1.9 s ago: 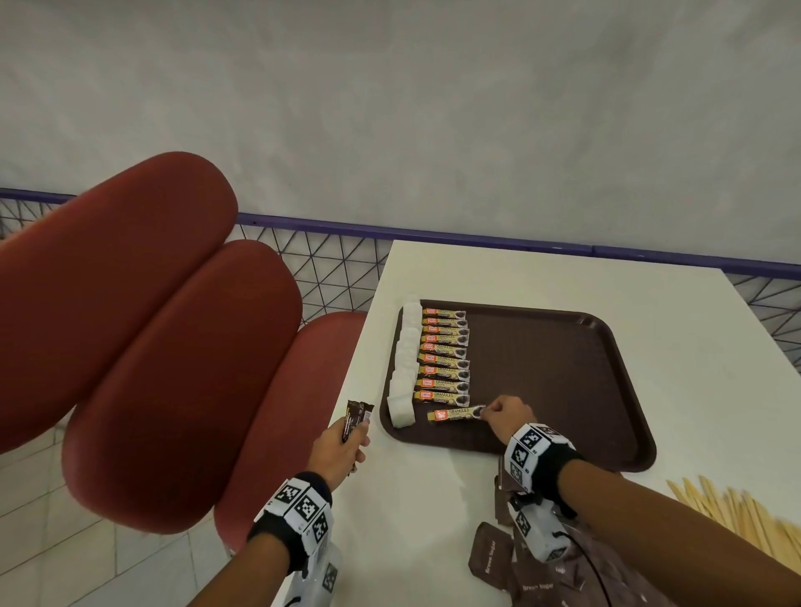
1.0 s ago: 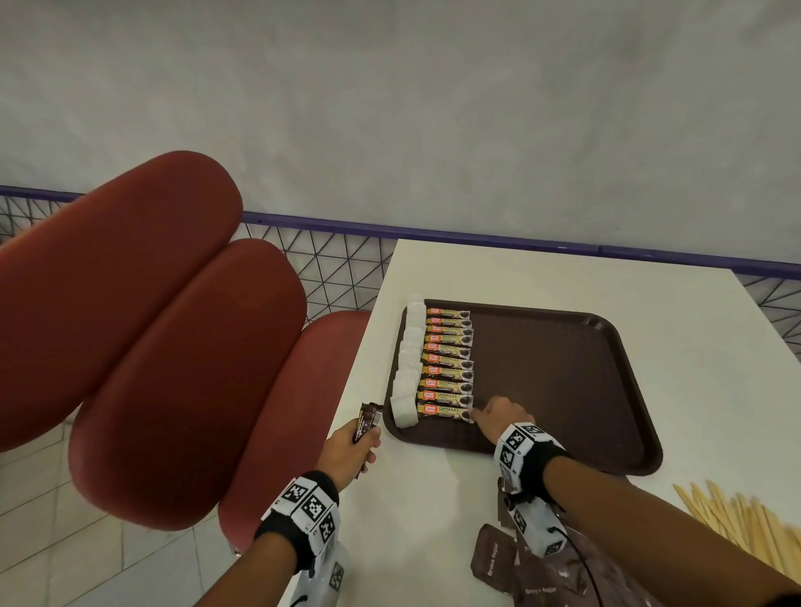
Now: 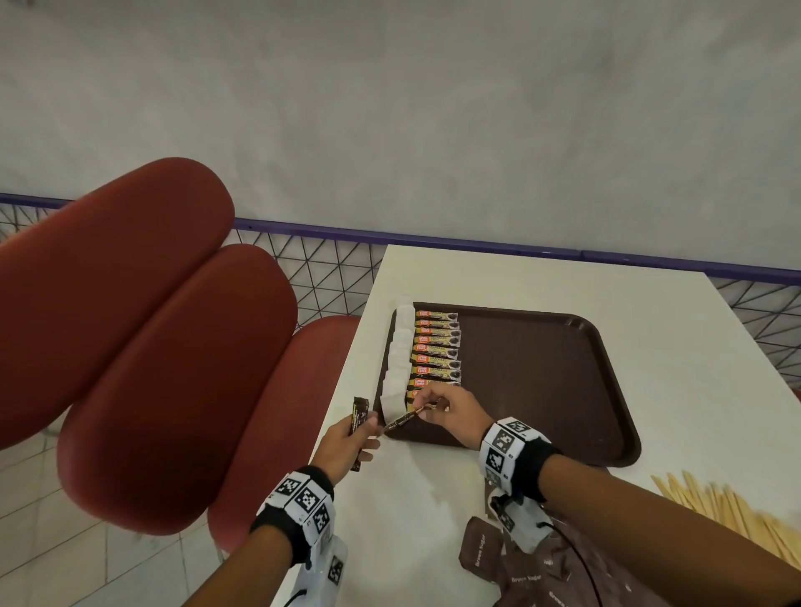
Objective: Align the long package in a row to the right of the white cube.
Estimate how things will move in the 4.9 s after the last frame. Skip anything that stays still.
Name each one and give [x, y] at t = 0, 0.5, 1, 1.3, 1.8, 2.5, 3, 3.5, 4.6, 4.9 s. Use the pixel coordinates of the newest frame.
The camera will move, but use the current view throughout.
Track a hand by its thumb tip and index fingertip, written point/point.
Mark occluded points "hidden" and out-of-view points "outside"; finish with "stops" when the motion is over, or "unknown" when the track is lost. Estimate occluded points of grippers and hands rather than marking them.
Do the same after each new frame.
long yellow coffee sachet: [408, 417] [418, 418] [408, 411] [414, 389] [436, 424] [432, 424] [427, 418] stops
long yellow coffee sachet: [359, 424] [367, 421] [381, 413] [393, 413] [340, 423] [358, 425] [377, 416] [414, 411] [424, 403] [428, 412]
left hand: [374, 419]/[379, 415] [386, 422]/[390, 410] [401, 410]/[405, 399] [412, 413]/[415, 398] [345, 399]/[346, 401] [363, 405]/[366, 410] [369, 410]/[361, 404] [390, 426]/[392, 406] [428, 424]/[422, 419] [386, 419]/[386, 415]
right hand: [420, 414]/[415, 408] [434, 424]/[429, 410] [416, 406]/[415, 417] [424, 406]/[425, 400] [462, 423]/[456, 419] [454, 420]/[456, 420] [444, 402]/[443, 400] [424, 419]/[422, 402] [421, 404]/[429, 402] [446, 418]/[438, 413]

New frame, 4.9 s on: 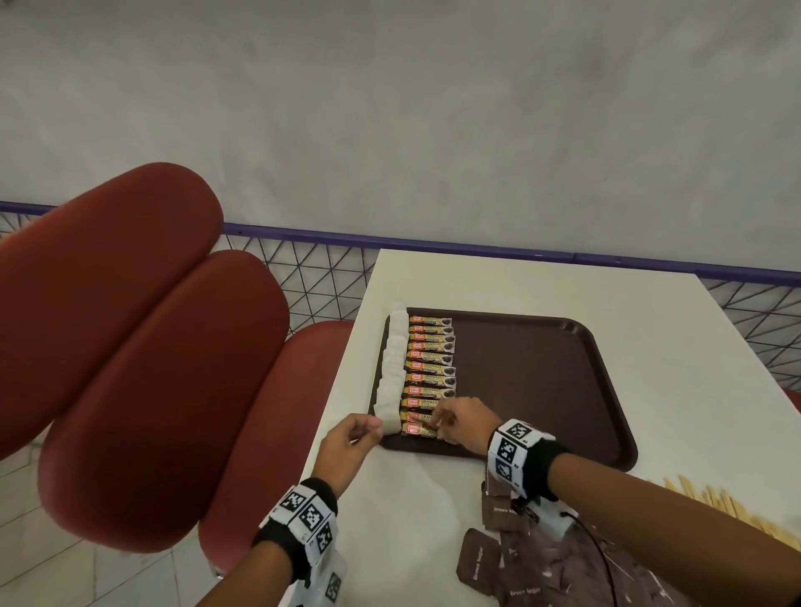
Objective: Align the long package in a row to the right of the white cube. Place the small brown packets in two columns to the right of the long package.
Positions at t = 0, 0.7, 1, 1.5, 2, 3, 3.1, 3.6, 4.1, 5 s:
long yellow coffee sachet: [423, 421] [417, 438] [416, 438] [422, 438] stops
pile of brown sugar packets: [544, 563] [544, 563] [544, 563] [544, 563] [544, 563] outside outside outside outside outside
left hand: [381, 430]/[380, 425] [358, 444]/[360, 439] [365, 447]/[367, 441] [379, 469]/[388, 463] [471, 502]/[478, 466] [504, 546]/[475, 472] [494, 552]/[471, 472] [479, 542]/[479, 484] [474, 536]/[470, 487] [489, 516]/[481, 487]
right hand: [442, 427]/[433, 422] [438, 432]/[434, 432] [437, 430]/[430, 430] [466, 428]/[453, 422] [605, 481]/[611, 482] [576, 517]/[582, 480] [573, 503]/[571, 472] [507, 526]/[523, 460] [494, 514]/[513, 470] [499, 509]/[507, 478]

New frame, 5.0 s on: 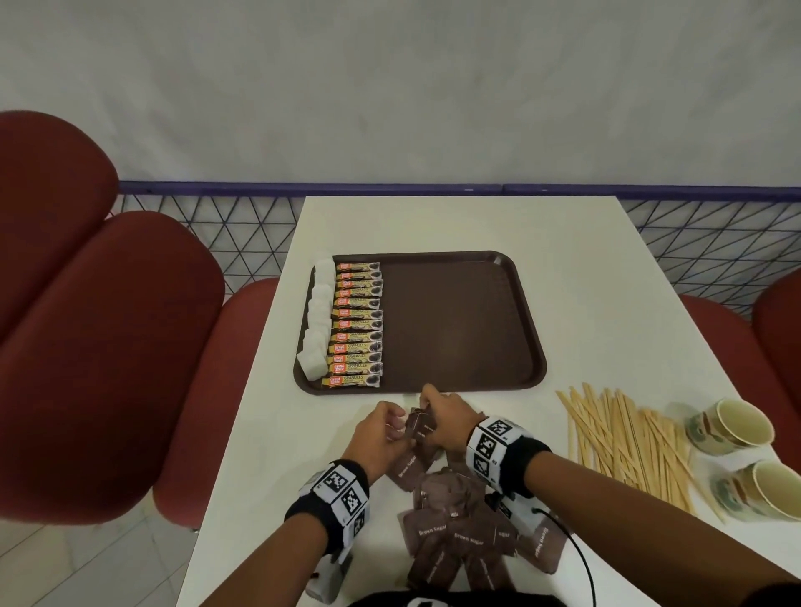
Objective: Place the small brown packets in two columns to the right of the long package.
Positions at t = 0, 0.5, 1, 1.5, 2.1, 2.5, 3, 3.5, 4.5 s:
small stack of brown sugar packets: [419, 428] [418, 396] [399, 386] [386, 381] [346, 356] [321, 333] [304, 330] [308, 327] [337, 322]
brown sugar packet: hidden hidden hidden [422, 385] [435, 308] [429, 266] [397, 259] [390, 257] [392, 253]
left hand: [411, 440]/[403, 417] [398, 354]/[402, 357] [411, 378]/[414, 378] [393, 377]/[391, 362] [353, 346]/[350, 335] [329, 323]/[329, 314] [311, 322]/[313, 314] [311, 317]/[316, 310] [349, 312]/[343, 305]
right hand: [419, 433]/[424, 405] [421, 412]/[423, 368] [391, 405]/[403, 349] [431, 383]/[427, 368] [450, 309]/[445, 300] [432, 272]/[436, 250] [407, 259]/[399, 251] [397, 253]/[393, 246] [362, 312]/[369, 306]

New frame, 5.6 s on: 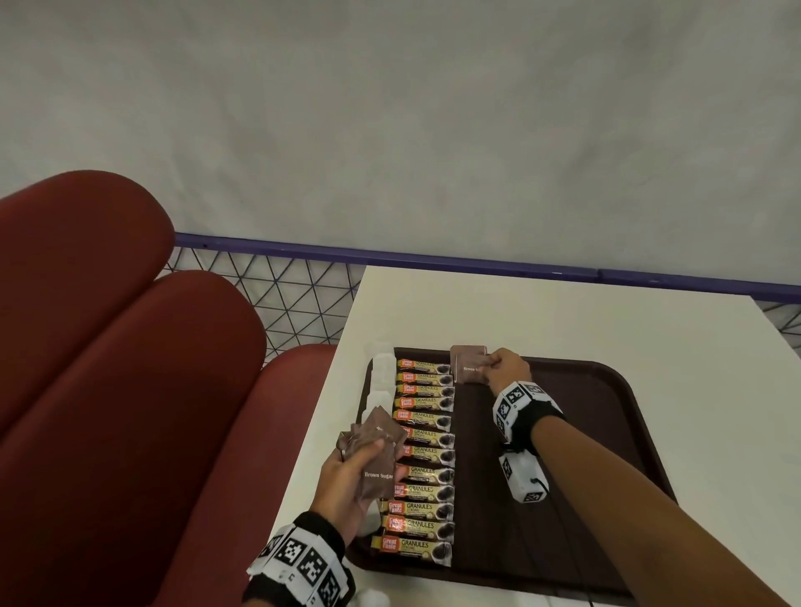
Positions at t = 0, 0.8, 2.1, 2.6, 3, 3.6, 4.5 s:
small stack of brown sugar packets: [374, 453] [401, 463] [390, 471] [379, 466] [386, 459] [409, 464] [390, 453]
brown sugar packet: hidden hidden [499, 378] [473, 375] stops
left hand: [387, 445]/[387, 427] [414, 453]/[413, 433] [406, 453]/[411, 439] [392, 462]/[404, 436] [394, 451]/[398, 439] [420, 448]/[414, 435] [401, 451]/[401, 438]
right hand: [487, 370]/[486, 369] [469, 414]/[469, 408] [504, 386]/[503, 380] [486, 381]/[491, 377] [475, 381]/[493, 372] [444, 435]/[455, 434] [487, 390]/[494, 385]

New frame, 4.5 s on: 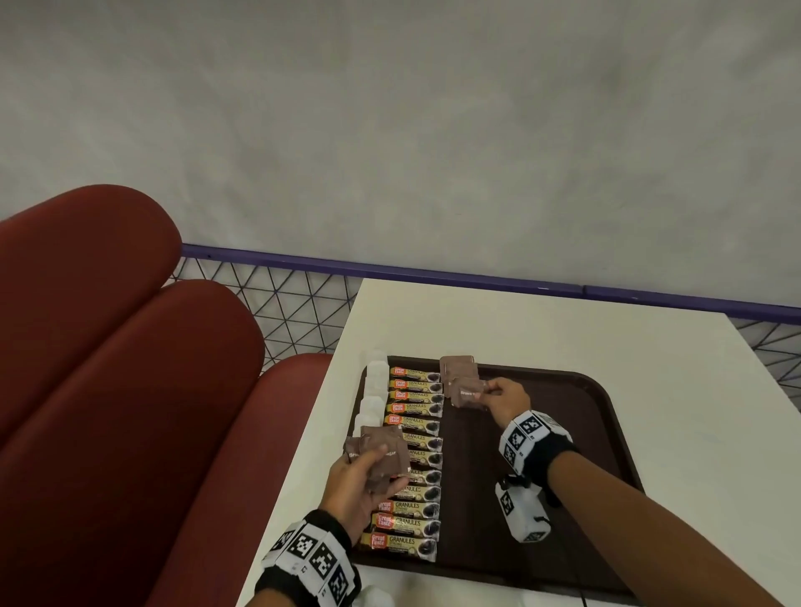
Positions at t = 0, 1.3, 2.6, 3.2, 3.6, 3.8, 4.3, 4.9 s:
brown sugar packet: hidden hidden hidden hidden hidden [407, 451] [459, 415] [462, 416]
left hand: [391, 450]/[391, 440] [400, 450]/[393, 434] [378, 450]/[380, 440] [382, 450]/[383, 441] [396, 453]/[392, 444] [405, 455]/[406, 449] [386, 459]/[383, 455] [377, 454]/[378, 448]
right hand: [474, 397]/[481, 392] [445, 414]/[448, 416] [472, 407]/[477, 407] [475, 405]/[496, 399] [445, 427]/[456, 424] [417, 455]/[427, 453] [469, 421]/[475, 421] [472, 415]/[477, 414]

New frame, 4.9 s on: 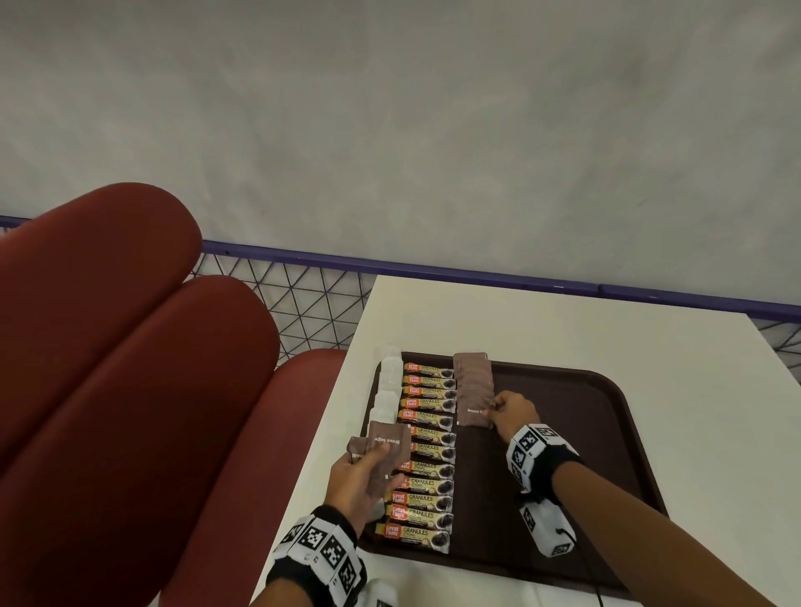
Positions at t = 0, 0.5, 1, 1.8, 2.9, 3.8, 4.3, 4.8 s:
small stack of brown sugar packets: [384, 448] [390, 447] [408, 453] [388, 468] [395, 454] [399, 466] [383, 453] [396, 455]
brown sugar packet: hidden hidden hidden [493, 414] [471, 422] stops
brown sugar packet: hidden hidden hidden hidden hidden [482, 415] [479, 430] [473, 432]
left hand: [392, 447]/[392, 442] [394, 443]/[391, 435] [411, 450]/[406, 442] [397, 459]/[409, 458] [398, 460]/[397, 443] [404, 460]/[408, 444] [387, 448]/[383, 431] [392, 456]/[389, 444]
right hand: [484, 411]/[490, 410] [485, 406]/[505, 399] [449, 423]/[447, 419] [502, 426]/[505, 418] [474, 415]/[490, 394] [485, 422]/[500, 427] [485, 433]/[487, 429] [481, 428]/[500, 416]

